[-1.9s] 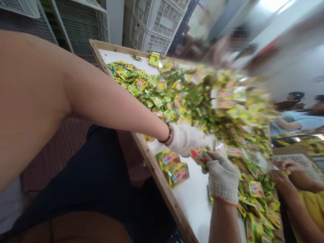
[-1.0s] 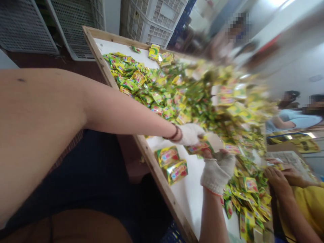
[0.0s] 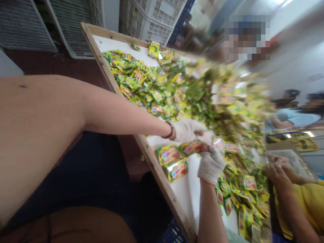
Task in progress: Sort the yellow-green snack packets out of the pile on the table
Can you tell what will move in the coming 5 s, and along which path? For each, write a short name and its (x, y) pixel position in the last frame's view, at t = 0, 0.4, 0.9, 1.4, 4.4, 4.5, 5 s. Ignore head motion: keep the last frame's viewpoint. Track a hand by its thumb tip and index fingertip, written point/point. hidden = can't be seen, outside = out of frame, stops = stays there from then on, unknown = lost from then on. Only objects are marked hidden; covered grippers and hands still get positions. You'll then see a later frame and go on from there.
yellow-green snack box: (192, 147) (193, 151) (191, 152) (192, 153) (186, 180) stops
left hand: (196, 138)/(200, 138) (193, 145)/(198, 141) (200, 145)/(199, 143) (195, 145)/(195, 150) (201, 139)/(230, 142) (199, 143)/(217, 138) (194, 146)/(209, 135)
right hand: (204, 145)/(200, 144) (202, 149)/(209, 144) (203, 151)/(202, 146) (203, 154)/(201, 148) (217, 154)/(216, 148) (219, 157)/(221, 150) (212, 151)/(215, 148)

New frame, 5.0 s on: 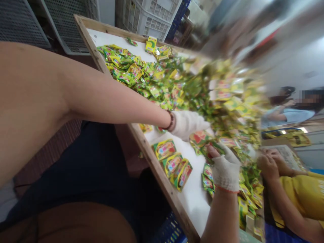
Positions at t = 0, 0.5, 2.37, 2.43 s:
yellow-green snack box: (199, 139) (198, 141) (192, 140) (191, 142)
left hand: (191, 141)/(205, 130) (189, 142)/(202, 135) (191, 135)/(199, 132) (192, 135)/(198, 135)
right hand: (208, 145)/(211, 143) (208, 145)/(206, 147) (199, 140)/(202, 139) (199, 141)/(200, 140)

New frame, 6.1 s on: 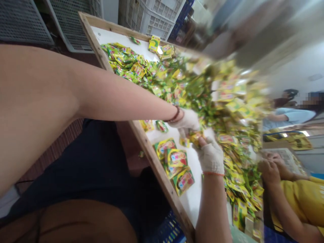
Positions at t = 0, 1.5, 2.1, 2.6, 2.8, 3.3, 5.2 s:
yellow-green snack box: hidden (213, 123) (204, 125) (204, 119) (196, 131) (195, 136) (199, 139)
bunch of green snack packets: (195, 138) hidden (202, 140) (206, 139) (211, 143) (204, 146) hidden
left hand: (199, 133)/(198, 132) (192, 121)/(199, 119) (197, 120)/(204, 117) (197, 128)/(196, 115) (185, 137)/(200, 126) (186, 138)/(196, 130) (203, 127)/(202, 119)

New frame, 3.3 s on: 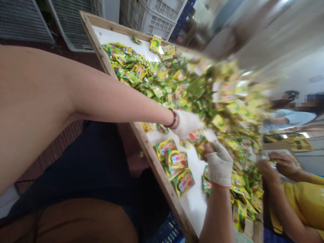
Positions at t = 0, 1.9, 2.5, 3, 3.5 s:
yellow-green snack box: (195, 137) (200, 140) (191, 146) (192, 147) (193, 150)
left hand: (186, 139)/(196, 132) (204, 128)/(203, 120) (198, 132)/(201, 131) (201, 137)/(197, 138) (192, 136)/(194, 137)
right hand: (205, 144)/(204, 145) (207, 142)/(218, 142) (203, 144)/(206, 142) (205, 145)/(202, 144) (200, 152)/(199, 148)

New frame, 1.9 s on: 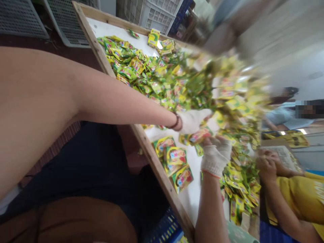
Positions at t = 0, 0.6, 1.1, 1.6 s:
yellow-green snack box: (198, 136) (190, 142) (190, 144) (191, 147)
left hand: (202, 124)/(202, 117) (196, 128)/(199, 127) (199, 133)/(196, 135) (190, 132)/(193, 133)
right hand: (206, 138)/(216, 138) (201, 140)/(204, 138) (204, 141)/(201, 140) (198, 149)/(197, 144)

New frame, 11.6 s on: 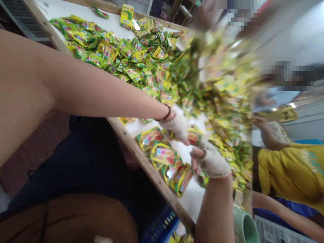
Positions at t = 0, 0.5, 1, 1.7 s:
yellow-green snack box: hidden (197, 127) (192, 131) (183, 138)
right hand: (191, 148)/(184, 144) (211, 132)/(211, 131) (198, 130)/(208, 130) (197, 133)/(194, 131)

